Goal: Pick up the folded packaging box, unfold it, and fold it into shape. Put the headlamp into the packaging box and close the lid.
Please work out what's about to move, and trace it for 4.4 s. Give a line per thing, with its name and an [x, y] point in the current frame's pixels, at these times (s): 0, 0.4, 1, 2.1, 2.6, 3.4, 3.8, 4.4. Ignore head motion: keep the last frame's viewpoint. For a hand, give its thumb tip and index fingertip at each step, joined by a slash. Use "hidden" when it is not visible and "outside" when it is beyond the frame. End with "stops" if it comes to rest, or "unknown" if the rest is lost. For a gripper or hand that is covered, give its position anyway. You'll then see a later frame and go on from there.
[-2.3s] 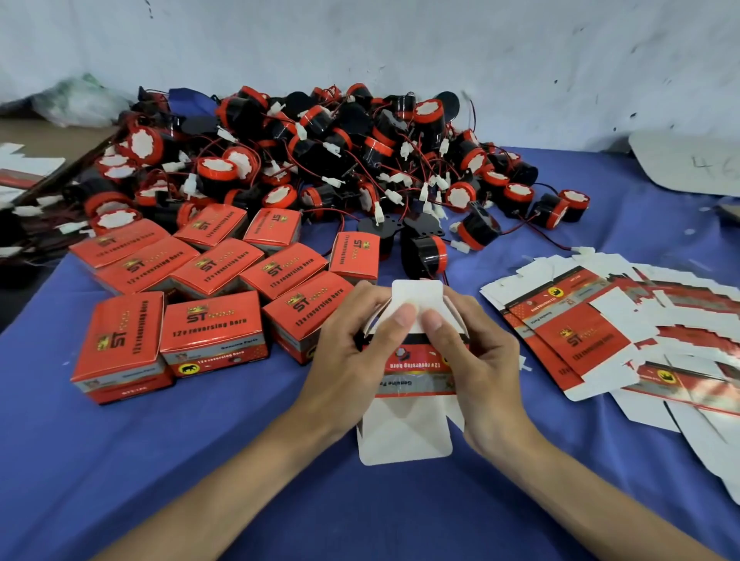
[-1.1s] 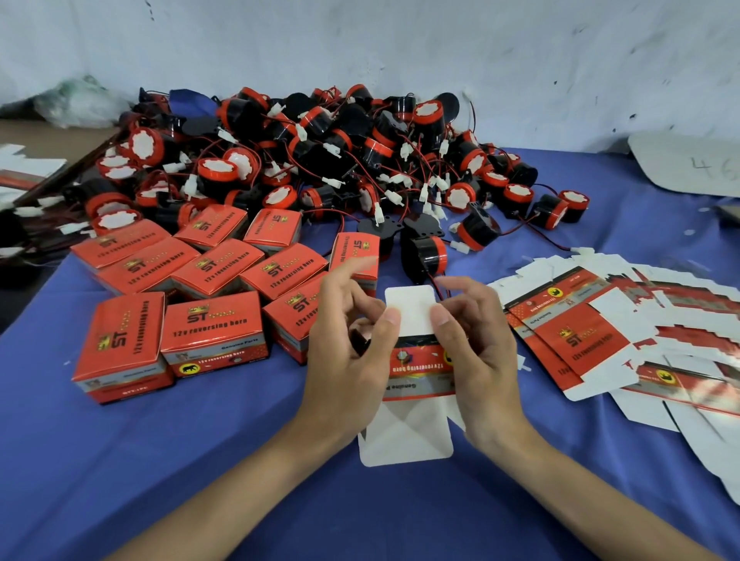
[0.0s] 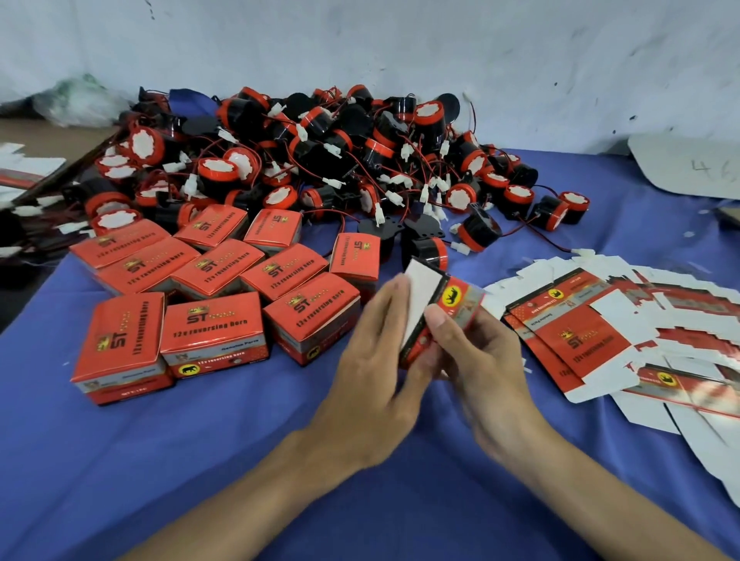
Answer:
red packaging box: [439, 312] [408, 327] [412, 326] [406, 336] [408, 336] [410, 332] [406, 318] [406, 333]
black and red headlamp with wire: [425, 253] [425, 253] [454, 243] [402, 323] [394, 327] [393, 330] hidden hidden
left hand: [432, 338]/[405, 268] [419, 321]/[389, 248] [399, 337]/[392, 289] [388, 349]/[400, 292] [401, 314]/[380, 308] [427, 336]/[394, 284] [422, 342]/[394, 285] [384, 315]/[403, 280]
right hand: [427, 316]/[413, 315] [419, 363]/[402, 375] [439, 261]/[448, 242] [422, 334]/[401, 292] [431, 327]/[413, 318] [390, 292]/[388, 292] [362, 318]/[363, 336] [368, 339]/[373, 340]

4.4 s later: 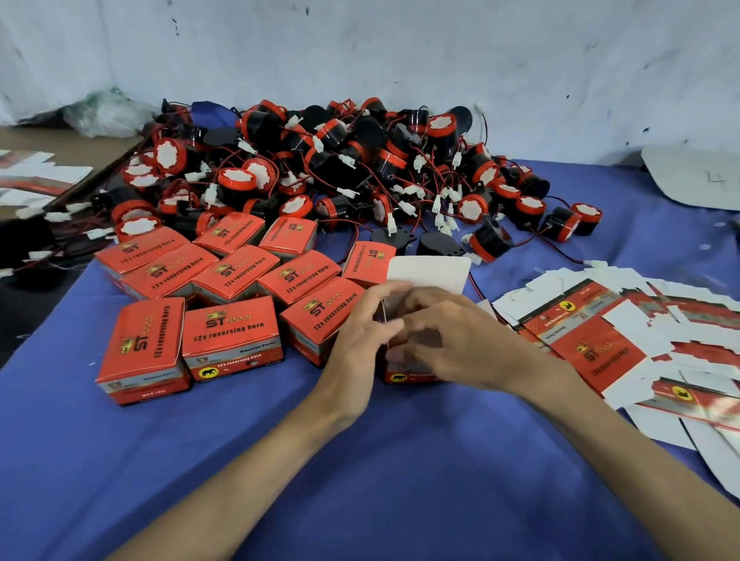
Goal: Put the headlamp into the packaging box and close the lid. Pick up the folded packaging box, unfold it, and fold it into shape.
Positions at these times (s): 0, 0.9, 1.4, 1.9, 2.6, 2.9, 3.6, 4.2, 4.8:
red packaging box: [419, 341] [426, 342] [424, 349] [429, 352] [423, 353] [421, 354] [427, 353] [375, 324] [375, 324]
red packaging box: [587, 338] [587, 338] [587, 338] [587, 338] [587, 338] [587, 338] [587, 338] [556, 257] [448, 414]
left hand: [398, 323]/[417, 289] [415, 318]/[389, 241] [433, 342]/[427, 304] [416, 347]/[424, 315] [421, 358]/[427, 315] [425, 358]/[419, 313] [422, 359]/[418, 325] [456, 352]/[464, 319] unknown
right hand: [382, 347]/[386, 348] [462, 335]/[440, 334] [439, 340]/[427, 306] [447, 339]/[443, 316] [445, 346]/[439, 316] [446, 351]/[434, 317] [443, 361]/[431, 328] [627, 257]/[614, 266] [466, 305]/[465, 343]

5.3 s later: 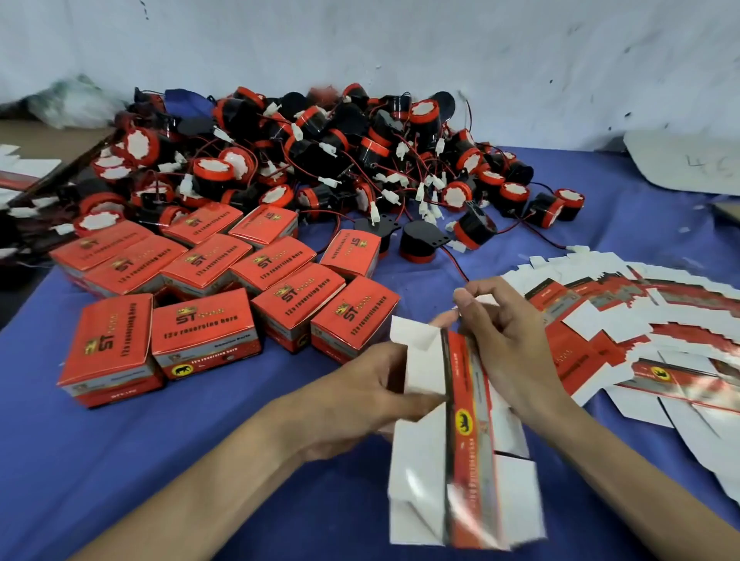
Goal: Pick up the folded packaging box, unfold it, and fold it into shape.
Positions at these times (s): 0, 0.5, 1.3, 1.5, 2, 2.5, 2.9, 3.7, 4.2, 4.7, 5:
red packaging box: [462, 434] [438, 407] [423, 371] [422, 381] [421, 374] [417, 389] [430, 403] [420, 299] [445, 321] [447, 330] [406, 333]
left hand: [454, 400]/[484, 362] [434, 366]/[463, 347] [423, 318]/[388, 303] [428, 318]/[416, 325] [406, 305]/[398, 317] [400, 317]/[390, 349] [408, 332]/[398, 377] [435, 320]/[419, 282] [462, 358]/[419, 255] [425, 359]/[440, 270] [385, 333]/[388, 300]
right hand: [457, 286]/[457, 300] [408, 413]/[425, 329] [457, 320]/[465, 298] [459, 312]/[443, 277] [442, 331]/[413, 312] [438, 325]/[409, 332] [444, 327]/[422, 359] [456, 308]/[424, 287] [443, 380]/[466, 369] [411, 382]/[393, 356] [462, 208]/[454, 196]

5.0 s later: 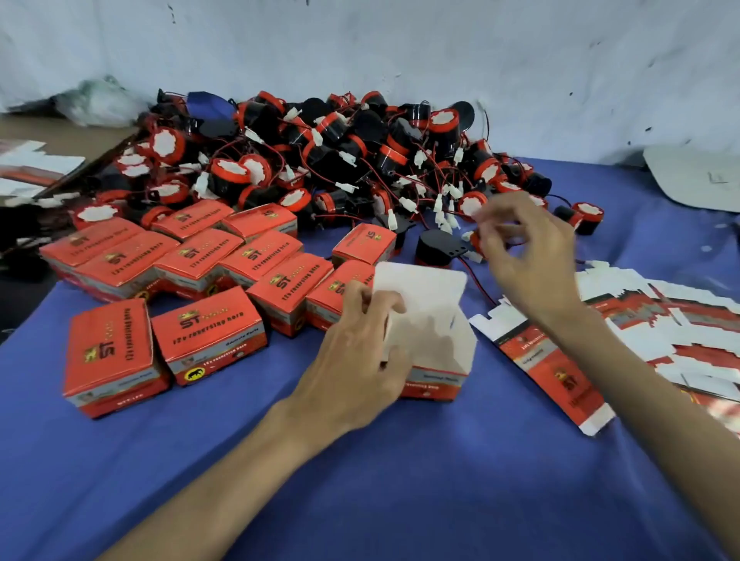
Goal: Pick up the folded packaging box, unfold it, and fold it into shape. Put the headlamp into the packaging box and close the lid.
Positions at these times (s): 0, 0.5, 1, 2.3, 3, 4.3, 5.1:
red packaging box: [425, 345] [410, 328] [414, 350] [427, 348] [422, 350] [423, 358] [411, 354]
black and red headlamp with wire: [437, 249] [476, 200] [404, 303] [421, 350] [396, 351] [420, 361] [420, 361]
left hand: [401, 343]/[405, 309] [386, 322]/[388, 293] [372, 325]/[376, 312] [433, 345]/[406, 309] [423, 365]/[401, 302] [411, 327]/[411, 311] [399, 301]/[390, 288]
right hand: [484, 220]/[476, 208] [449, 202]/[473, 170] [424, 269]/[417, 274] [462, 334]/[469, 339] [385, 338]/[391, 346] [499, 314]/[474, 314] [449, 359]/[426, 341]

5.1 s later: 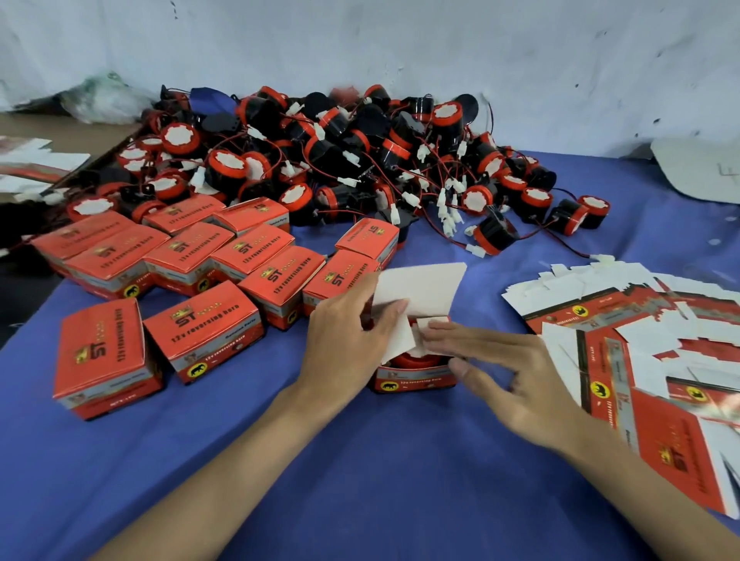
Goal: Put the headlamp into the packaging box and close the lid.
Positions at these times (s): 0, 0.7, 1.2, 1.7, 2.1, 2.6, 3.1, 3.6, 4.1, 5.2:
red packaging box: [414, 347] [424, 354] [420, 357] [416, 359] [421, 355] [419, 362] [418, 356] [416, 357] [414, 350] [416, 331]
left hand: [402, 295]/[392, 281] [423, 350]/[426, 313] [430, 365]/[434, 329] [428, 362]/[435, 320] [423, 363]/[431, 323] [429, 360]/[432, 327] [427, 361]/[439, 335] [427, 357]/[438, 334] [425, 353]/[434, 335] [440, 360]/[445, 305]
right hand: [451, 352]/[429, 334] [442, 353]/[442, 313] [450, 358]/[438, 324] [451, 360]/[440, 319] [447, 349]/[443, 318] [451, 353]/[441, 324] [467, 345]/[450, 337] [460, 351]/[451, 333] [454, 346]/[444, 339] [444, 353]/[424, 324]

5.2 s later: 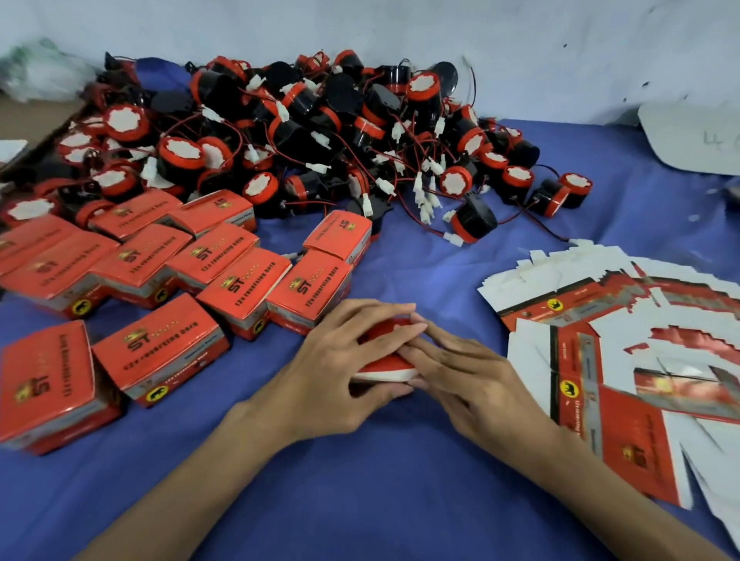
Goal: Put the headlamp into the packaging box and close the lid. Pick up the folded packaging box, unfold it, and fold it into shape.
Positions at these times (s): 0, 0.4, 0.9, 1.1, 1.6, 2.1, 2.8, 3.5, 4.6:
red packaging box: [387, 350] [383, 374] [369, 390] [366, 389] [356, 389] [369, 399] [315, 403] stops
red packaging box: [601, 416] [601, 416] [601, 416] [601, 416] [601, 416] [601, 416] [536, 446] [500, 495] [439, 428]
left hand: [414, 375]/[420, 317] [397, 363]/[393, 349] [397, 377]/[396, 368] [400, 378]/[392, 367] [396, 377]/[389, 374] [405, 388]/[397, 322] [502, 369]/[487, 355] [470, 459]/[503, 418] [441, 349]/[415, 318]
right hand: [419, 366]/[397, 337] [431, 365]/[422, 339] [415, 368]/[408, 345] [410, 365]/[409, 345] [402, 365]/[390, 346] [401, 387]/[388, 343] [495, 303]/[526, 331] [455, 331]/[481, 349] [473, 349]/[479, 325]

